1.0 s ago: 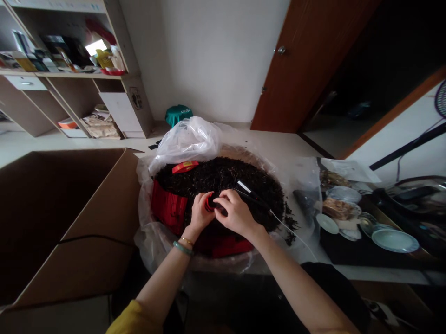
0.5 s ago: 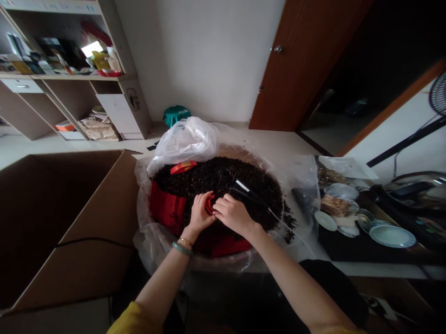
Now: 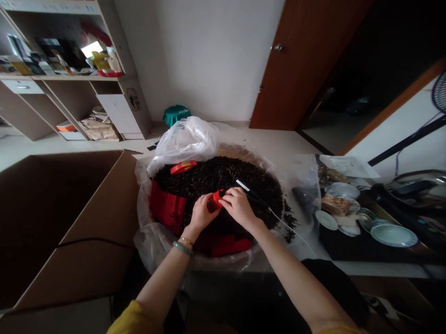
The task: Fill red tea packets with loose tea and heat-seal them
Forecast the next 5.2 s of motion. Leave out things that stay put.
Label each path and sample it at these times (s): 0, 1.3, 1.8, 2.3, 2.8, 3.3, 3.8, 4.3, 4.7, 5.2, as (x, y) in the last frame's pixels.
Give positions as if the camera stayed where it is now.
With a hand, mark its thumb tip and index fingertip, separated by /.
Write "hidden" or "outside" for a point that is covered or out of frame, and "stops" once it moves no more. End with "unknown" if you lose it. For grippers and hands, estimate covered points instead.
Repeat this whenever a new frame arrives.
red tea packet: (216, 200) (215, 202) (215, 202) (210, 203) (211, 204) (213, 207) (212, 213) (217, 216) stops
left hand: (218, 207)/(214, 194) (218, 207)/(212, 197) (219, 209)/(216, 196) (216, 206)/(208, 194) (217, 211)/(212, 194) (215, 203)/(213, 193) (215, 204)/(208, 202) (216, 204)/(210, 204) (216, 204)/(213, 204) (219, 205)/(215, 207)
right hand: (220, 200)/(220, 202) (217, 204)/(218, 203) (215, 206)/(211, 204) (218, 204)/(213, 198) (210, 213)/(211, 208) (220, 203)/(214, 204) (218, 202)/(216, 201) stops

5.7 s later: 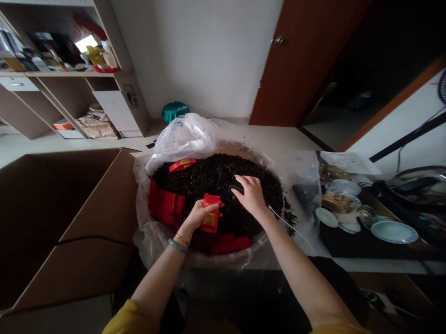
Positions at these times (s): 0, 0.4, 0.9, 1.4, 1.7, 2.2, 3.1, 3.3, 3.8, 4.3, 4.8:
red tea packet: (210, 213) (209, 212) (213, 217) (217, 216) (216, 213) (217, 215) (214, 215) (214, 217) (216, 217) (213, 159) (213, 159)
black handheld heat sealer: (247, 190) (245, 190) (223, 204) (225, 200) (224, 203) (224, 202) (245, 191) stops
left hand: (220, 204)/(220, 204) (219, 204)/(218, 203) (225, 213)/(223, 213) (227, 220)/(224, 218) (226, 218)/(223, 215) (227, 220)/(222, 217) (221, 203)/(217, 202) (215, 199)/(213, 205) (218, 202)/(218, 207) (201, 194)/(199, 187) (204, 195)/(205, 192)
right hand: (232, 189)/(231, 180) (235, 193)/(237, 180) (217, 213)/(216, 201) (221, 205)/(220, 200) (221, 212)/(220, 199) (220, 209)/(220, 201) (218, 200)/(217, 203) (219, 202)/(218, 205) (220, 205)/(220, 206) (224, 199)/(221, 195) (217, 236)/(217, 235)

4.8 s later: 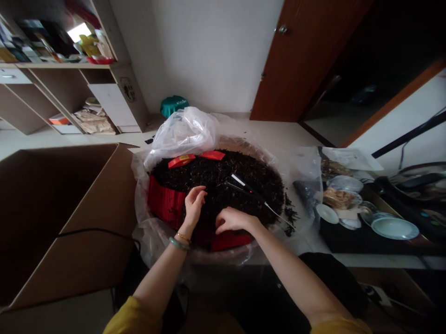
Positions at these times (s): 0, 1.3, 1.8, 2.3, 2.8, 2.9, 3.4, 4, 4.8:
red tea packet: hidden (217, 200) (217, 207) (218, 193) (214, 195) (214, 196) (215, 198) (222, 201) (204, 191)
left hand: (205, 191)/(206, 188) (219, 199)/(220, 197) (218, 200)/(220, 202) (208, 190)/(209, 189) (198, 185)/(208, 186) (199, 185)/(208, 186) (200, 187)/(206, 186) (224, 206)/(220, 189) (209, 196)/(203, 186)
right hand: (217, 233)/(217, 231) (223, 193)/(220, 177) (221, 196)/(221, 201) (223, 193)/(226, 196) (219, 195)/(212, 193) (218, 198)/(211, 194) (221, 192)/(212, 195) (220, 191)/(212, 198) (221, 201)/(217, 200)

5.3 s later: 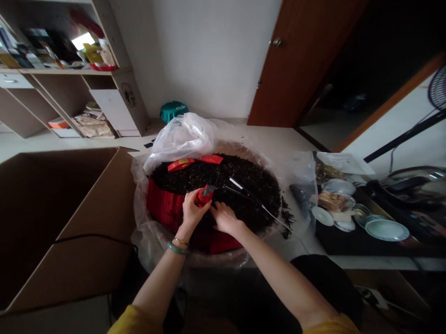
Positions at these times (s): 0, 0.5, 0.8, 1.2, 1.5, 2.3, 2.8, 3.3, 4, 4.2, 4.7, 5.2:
handful of loose tea leaves: hidden hidden (228, 186) (214, 189) (213, 186) (206, 192) (206, 192) (205, 192) hidden hidden hidden hidden
right hand: (216, 225)/(209, 207) (217, 214)/(210, 204) (222, 192)/(220, 184) (215, 194)/(207, 185) (213, 191)/(206, 180) (214, 191)/(200, 188) (209, 191)/(202, 188) (211, 194)/(206, 190) (203, 187)/(197, 190) (204, 187)/(199, 184) (207, 190)/(201, 186) (214, 193)/(208, 199)

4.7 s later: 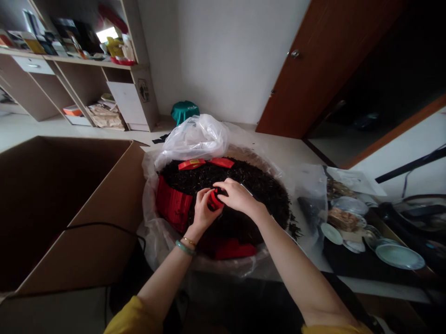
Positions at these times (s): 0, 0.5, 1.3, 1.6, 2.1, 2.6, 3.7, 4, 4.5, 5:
right hand: (220, 194)/(213, 189) (227, 197)/(219, 202) (221, 197)/(228, 202) (220, 198)/(223, 198) (216, 198)/(218, 202) (216, 193)/(217, 195) (227, 199)/(223, 193) (220, 189)/(213, 180) (223, 193)/(219, 187) (229, 191)/(226, 193)

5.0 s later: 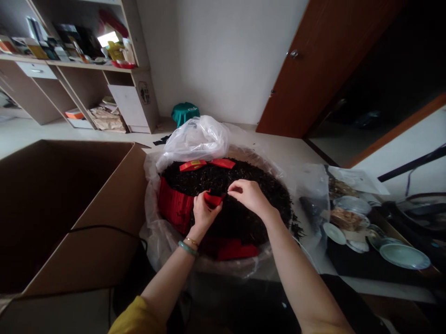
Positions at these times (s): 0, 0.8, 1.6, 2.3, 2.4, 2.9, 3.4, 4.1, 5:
red tea packet: (213, 199) (214, 201) (225, 218) (227, 210) (229, 212) (231, 209) (227, 210) (227, 214) (220, 209)
left hand: (219, 203)/(209, 193) (222, 204)/(211, 193) (227, 206)/(224, 202) (234, 221)/(228, 211) (234, 223)/(228, 213) (234, 219)/(228, 211) (234, 220)/(229, 209) (233, 215)/(225, 210) (221, 200)/(216, 201)
right hand: (231, 192)/(228, 193) (219, 201)/(219, 198) (228, 202)/(227, 202) (233, 197)/(233, 207) (234, 202)/(237, 213) (240, 201)/(237, 204) (237, 203)/(232, 204) (242, 192)/(237, 189) (231, 203)/(228, 194)

